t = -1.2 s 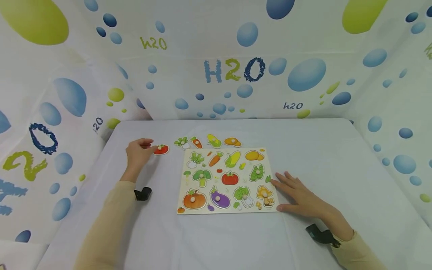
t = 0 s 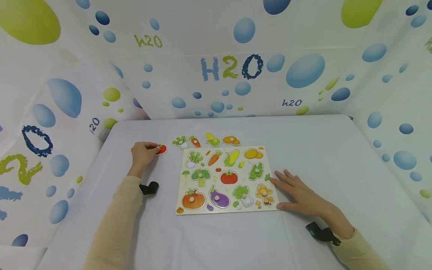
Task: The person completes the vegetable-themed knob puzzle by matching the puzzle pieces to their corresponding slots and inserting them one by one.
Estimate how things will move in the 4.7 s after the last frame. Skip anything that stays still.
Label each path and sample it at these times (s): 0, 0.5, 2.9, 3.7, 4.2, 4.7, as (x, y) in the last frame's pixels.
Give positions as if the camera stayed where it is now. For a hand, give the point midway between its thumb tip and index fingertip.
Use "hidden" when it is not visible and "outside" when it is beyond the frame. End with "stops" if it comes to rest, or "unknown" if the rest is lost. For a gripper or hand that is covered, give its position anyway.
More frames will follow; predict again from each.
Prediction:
red tomato puzzle piece: (160, 149) (166, 147) (229, 179) stops
left hand: (153, 147) (158, 144) (224, 177) (217, 169) (174, 136) (175, 139)

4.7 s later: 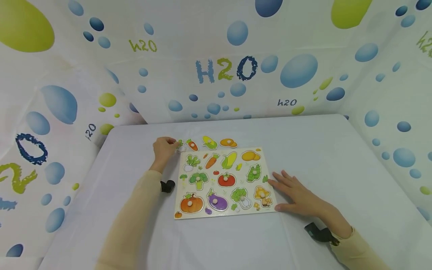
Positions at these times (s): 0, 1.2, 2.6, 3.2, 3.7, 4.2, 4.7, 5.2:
white radish puzzle piece with green leaves: (179, 146) (177, 140) (192, 161) stops
left hand: (172, 142) (170, 139) (187, 162) (187, 162) (186, 162) (187, 161) (184, 139) (190, 143)

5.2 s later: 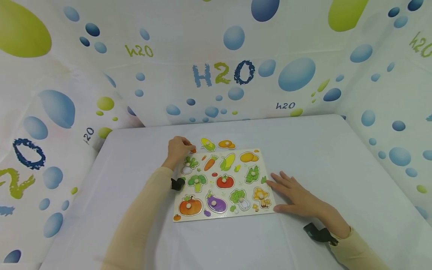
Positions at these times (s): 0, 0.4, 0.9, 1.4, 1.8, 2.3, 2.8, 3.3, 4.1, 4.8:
orange carrot puzzle piece: (191, 148) (191, 148) (188, 146) (192, 146) (208, 155) (211, 161) (210, 163) stops
left hand: (187, 146) (188, 146) (184, 143) (189, 144) (204, 155) (209, 162) (208, 163) (208, 164) (201, 151) (203, 143)

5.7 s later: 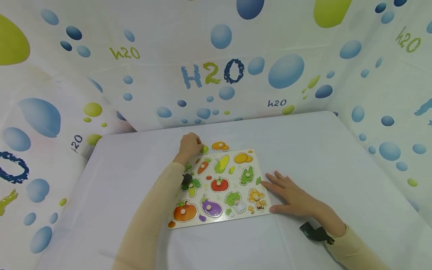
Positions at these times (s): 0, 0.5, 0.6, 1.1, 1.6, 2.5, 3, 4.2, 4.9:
yellow corn puzzle piece: (202, 148) (201, 143) (204, 144) (219, 153) (222, 161) (221, 163) (221, 163) (220, 167) (220, 167)
orange-brown potato puzzle piece: (220, 146) (220, 146) (220, 146) (220, 146) (220, 146) (220, 146) (220, 146) (222, 150) (236, 153)
left hand: (196, 145) (198, 142) (200, 143) (214, 154) (215, 161) (218, 163) (218, 161) (217, 147) (231, 152)

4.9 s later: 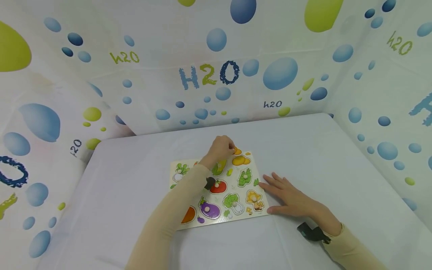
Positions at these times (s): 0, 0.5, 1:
orange-brown potato puzzle piece: (234, 151) (243, 160) (243, 161)
left hand: (229, 150) (238, 159) (238, 160)

